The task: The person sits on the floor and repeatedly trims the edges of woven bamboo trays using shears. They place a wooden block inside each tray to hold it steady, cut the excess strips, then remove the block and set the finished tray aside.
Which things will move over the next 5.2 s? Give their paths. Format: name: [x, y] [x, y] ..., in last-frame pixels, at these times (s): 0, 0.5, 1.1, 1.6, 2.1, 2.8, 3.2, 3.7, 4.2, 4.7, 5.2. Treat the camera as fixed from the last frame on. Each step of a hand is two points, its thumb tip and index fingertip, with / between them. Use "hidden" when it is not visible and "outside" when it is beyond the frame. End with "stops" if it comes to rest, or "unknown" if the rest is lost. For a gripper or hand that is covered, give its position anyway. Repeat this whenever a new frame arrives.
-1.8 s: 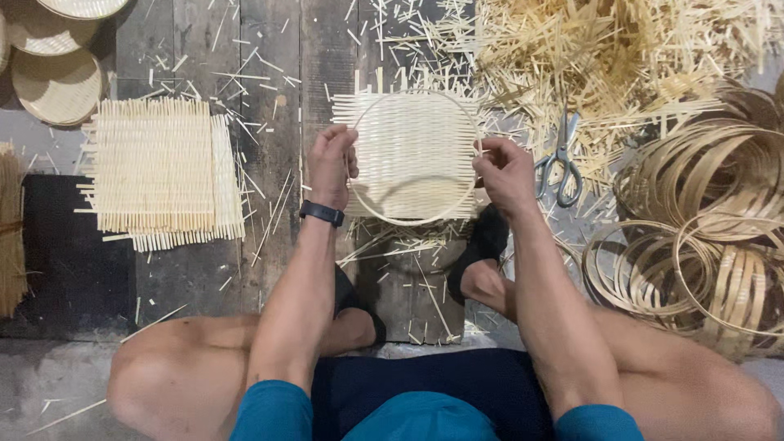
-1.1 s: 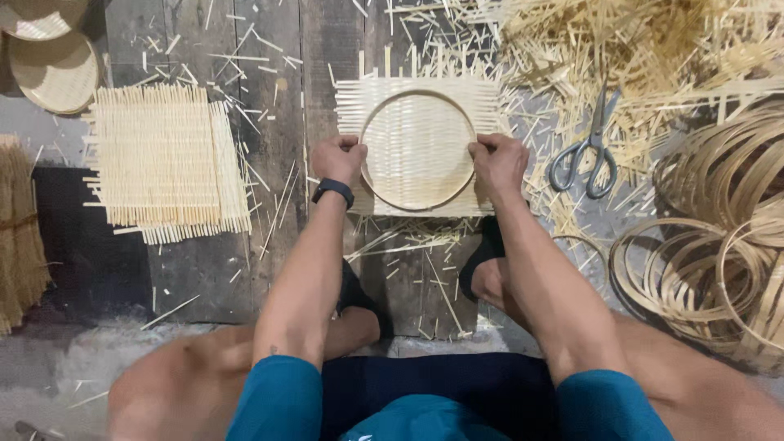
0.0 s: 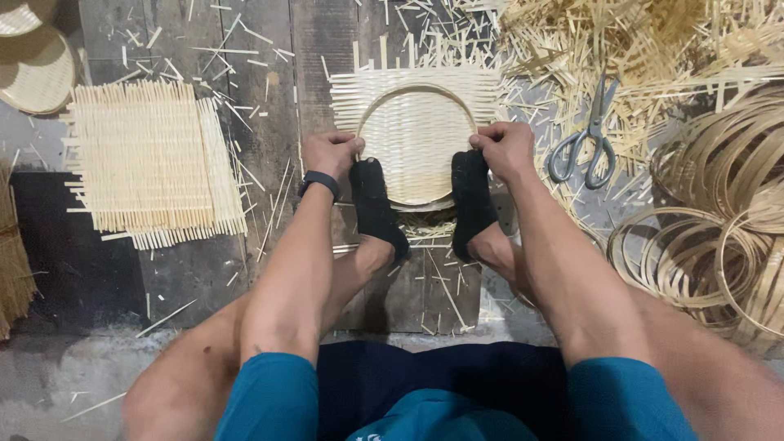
round wooden block with handle: hidden hidden hidden hidden hidden hidden [413, 151] [398, 176] [421, 184] [412, 181] [428, 166]
woven bamboo mat: [416, 137] [428, 129] [422, 133] [420, 137] [414, 139] [402, 150] [412, 146] [394, 160] [420, 186] [412, 182] [429, 166]
thin bamboo hoop: [416, 146] [429, 136] [423, 134] [422, 138] [414, 141] [405, 151] [412, 147] [398, 162] [421, 184] [412, 181] [428, 166]
left hand: [361, 143]/[352, 141] [409, 83]/[411, 77] [409, 71]/[410, 74] [407, 76]/[390, 89] [402, 82]/[375, 69] [360, 115]/[361, 121] [329, 129]/[323, 129] [306, 157]/[303, 152] [332, 155]/[332, 151] [324, 159]/[321, 153] [339, 134]/[336, 127]
right hand: [477, 140]/[482, 135] [393, 201]/[394, 147] [433, 75]/[429, 68] [449, 79]/[442, 94] [403, 46]/[398, 55] [374, 87]/[391, 90] [386, 118]/[401, 100] [404, 168]/[419, 154] [432, 208]/[444, 193] [411, 226]/[390, 156] [402, 197]/[402, 132]

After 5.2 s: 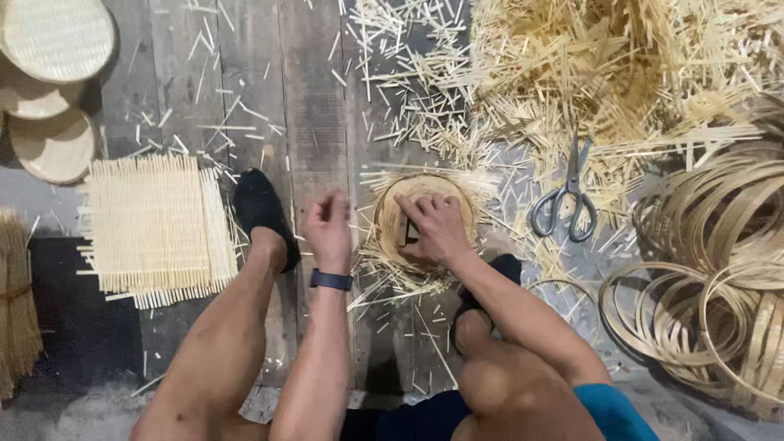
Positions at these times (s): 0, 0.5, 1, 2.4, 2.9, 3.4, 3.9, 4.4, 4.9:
metal shears: [571, 190] [570, 177] [556, 243] [504, 191] [508, 192] [510, 193] [502, 192] [496, 187] [489, 185]
round wooden block with handle: [424, 220] [428, 207] [434, 193] [444, 199] [444, 207] [440, 209] [429, 204] stops
woven bamboo mat: [424, 220] [427, 207] [434, 193] [441, 200] [441, 207] [437, 209] [425, 205] stops
thin bamboo hoop: [424, 220] [427, 207] [434, 193] [443, 200] [442, 208] [439, 209] [426, 205] stops
left hand: [340, 195]/[338, 188] [458, 219]/[395, 193] [462, 207]/[400, 170] [462, 223]/[422, 168] [448, 240]/[447, 170] [430, 242]/[455, 181] [440, 226]/[416, 172] [418, 227]/[437, 171] [451, 220]/[396, 177]
right hand: [401, 249]/[397, 191] [554, 212]/[591, 197] [537, 256]/[553, 262] [515, 208]/[536, 199] [529, 204]/[538, 193] [519, 207]/[534, 195] [515, 205]/[530, 190] [501, 201]/[519, 187] [494, 201]/[514, 184]

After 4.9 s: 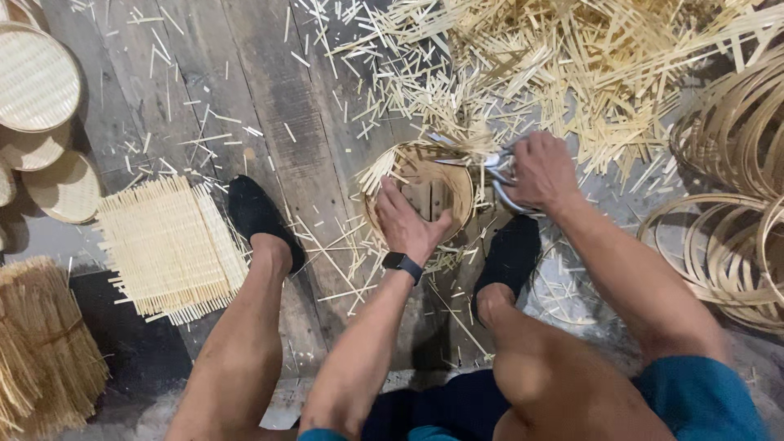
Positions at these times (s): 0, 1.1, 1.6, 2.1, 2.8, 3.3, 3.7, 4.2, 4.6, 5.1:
metal shears: [490, 160] [490, 172] [495, 170] [497, 171] [581, 90] [569, 104] stops
round wooden block with handle: [420, 196] [418, 205] [419, 201] [420, 208] [429, 214] [429, 214] [428, 213] [431, 213] [432, 200] [424, 186]
woven bamboo mat: [418, 196] [418, 205] [419, 201] [420, 208] [429, 214] [429, 214] [428, 212] [432, 215] [432, 200] [424, 186]
thin bamboo hoop: [419, 196] [418, 205] [419, 201] [420, 208] [429, 214] [429, 214] [428, 212] [432, 215] [432, 200] [424, 186]
left hand: [447, 210]/[380, 175] [432, 241]/[415, 173] [434, 235]/[406, 170] [410, 250]/[433, 183] [426, 198]/[410, 153] [435, 169]/[430, 162] [381, 166]/[380, 168] [381, 197]/[377, 197] [396, 231]/[404, 231] [414, 230]/[419, 228]
right hand: [499, 177]/[522, 152] [503, 167]/[513, 168] [513, 179]/[526, 160] [510, 183]/[527, 169] [548, 123]/[603, 107] [474, 195]/[481, 191] [475, 200]/[483, 195] [477, 193]/[478, 194] [471, 218]/[471, 223] [464, 214]/[462, 209]

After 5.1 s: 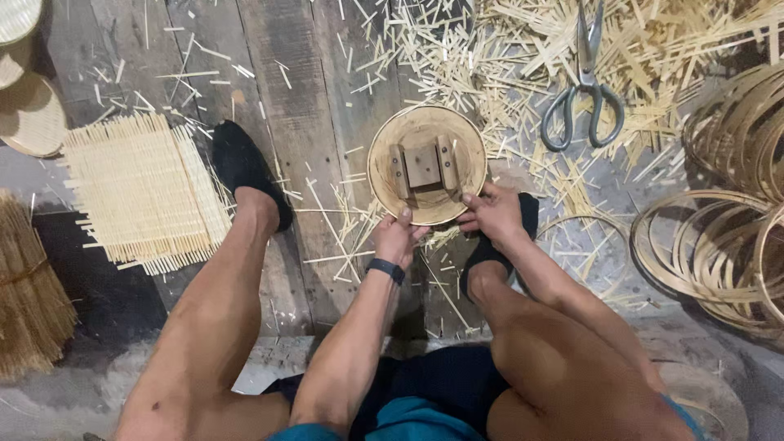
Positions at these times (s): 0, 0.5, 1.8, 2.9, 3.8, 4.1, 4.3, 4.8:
round wooden block with handle: [426, 165] [449, 164] [447, 192] [418, 165] stops
woven bamboo mat: [135, 190] [135, 190] [135, 190] [138, 204] [129, 209] [124, 210] [115, 209] [328, 93]
left hand: [410, 210]/[415, 209] [405, 170]/[399, 145] [407, 169]/[403, 182] [205, 218]/[180, 218] [200, 224]/[180, 224] [202, 224]/[179, 225] [165, 217]/[157, 217] [316, 182]/[330, 178]
right hand: [465, 198]/[462, 194] [435, 195]/[482, 136] [486, 201]/[479, 184] [478, 202]/[470, 204] [475, 204]/[467, 206] [474, 204]/[467, 207] [473, 203]/[467, 206] [514, 161]/[481, 165]

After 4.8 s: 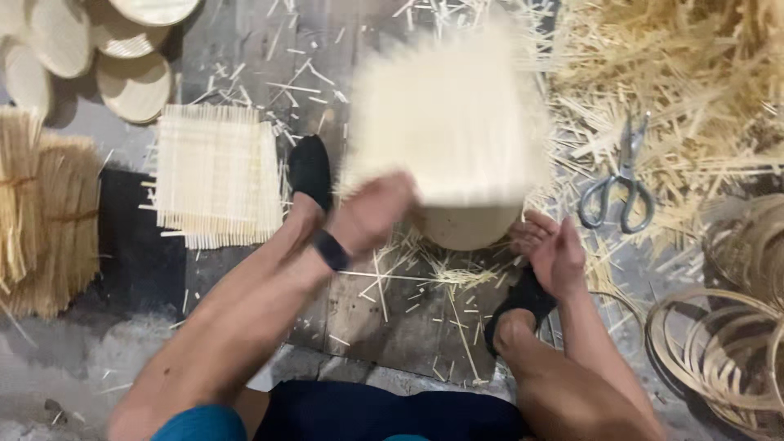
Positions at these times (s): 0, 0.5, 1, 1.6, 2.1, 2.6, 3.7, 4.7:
woven bamboo mat: [443, 120] [479, 195] [486, 198] stops
thin bamboo hoop: hidden hidden outside outside outside outside [570, 240] [498, 209]
left hand: [386, 194]/[398, 194] [413, 196]/[395, 176] [387, 192]/[378, 181] [386, 155]/[368, 134] [474, 176]/[470, 152] [499, 184]/[499, 162] [449, 152]/[479, 149] [435, 157]/[436, 162]
right hand: [561, 222]/[527, 220] [523, 222]/[525, 210] [610, 251]/[622, 245] outside outside outside [754, 245]/[676, 227] [576, 205]/[576, 196]

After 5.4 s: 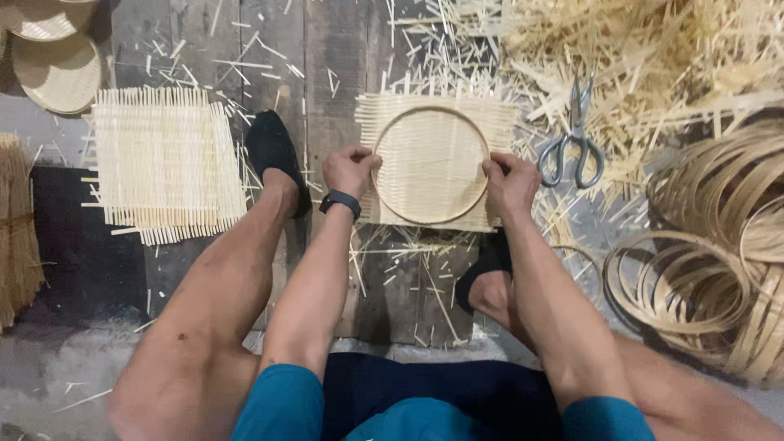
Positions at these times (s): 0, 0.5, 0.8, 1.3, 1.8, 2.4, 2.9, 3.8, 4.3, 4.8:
round wooden block with handle: hidden hidden hidden hidden hidden hidden hidden hidden [432, 141] [425, 181]
woven bamboo mat: [435, 159] [435, 159] [435, 159] [435, 159] [435, 159] [442, 127] [439, 144] [433, 152] [444, 119] [437, 179]
thin bamboo hoop: [431, 164] [433, 167] [433, 164] [432, 161] [438, 155] [439, 149] [437, 153] [430, 161] [436, 125] [425, 181]
left hand: [376, 159]/[368, 152] [379, 166]/[373, 158] [377, 165]/[371, 156] [375, 164]/[370, 157] [396, 126]/[387, 119] [430, 97]/[431, 96] [431, 93]/[421, 110] [412, 93]/[398, 114] [417, 134]/[404, 125] [417, 220]/[395, 174]
right hand: [489, 162]/[494, 154] [489, 156]/[494, 153] [486, 156]/[493, 152] [486, 156]/[491, 152] [421, 211]/[432, 146] [429, 153]/[430, 126] [458, 98]/[457, 108] [476, 108]/[466, 131] [663, 110]/[675, 124] [552, 189]/[574, 182]

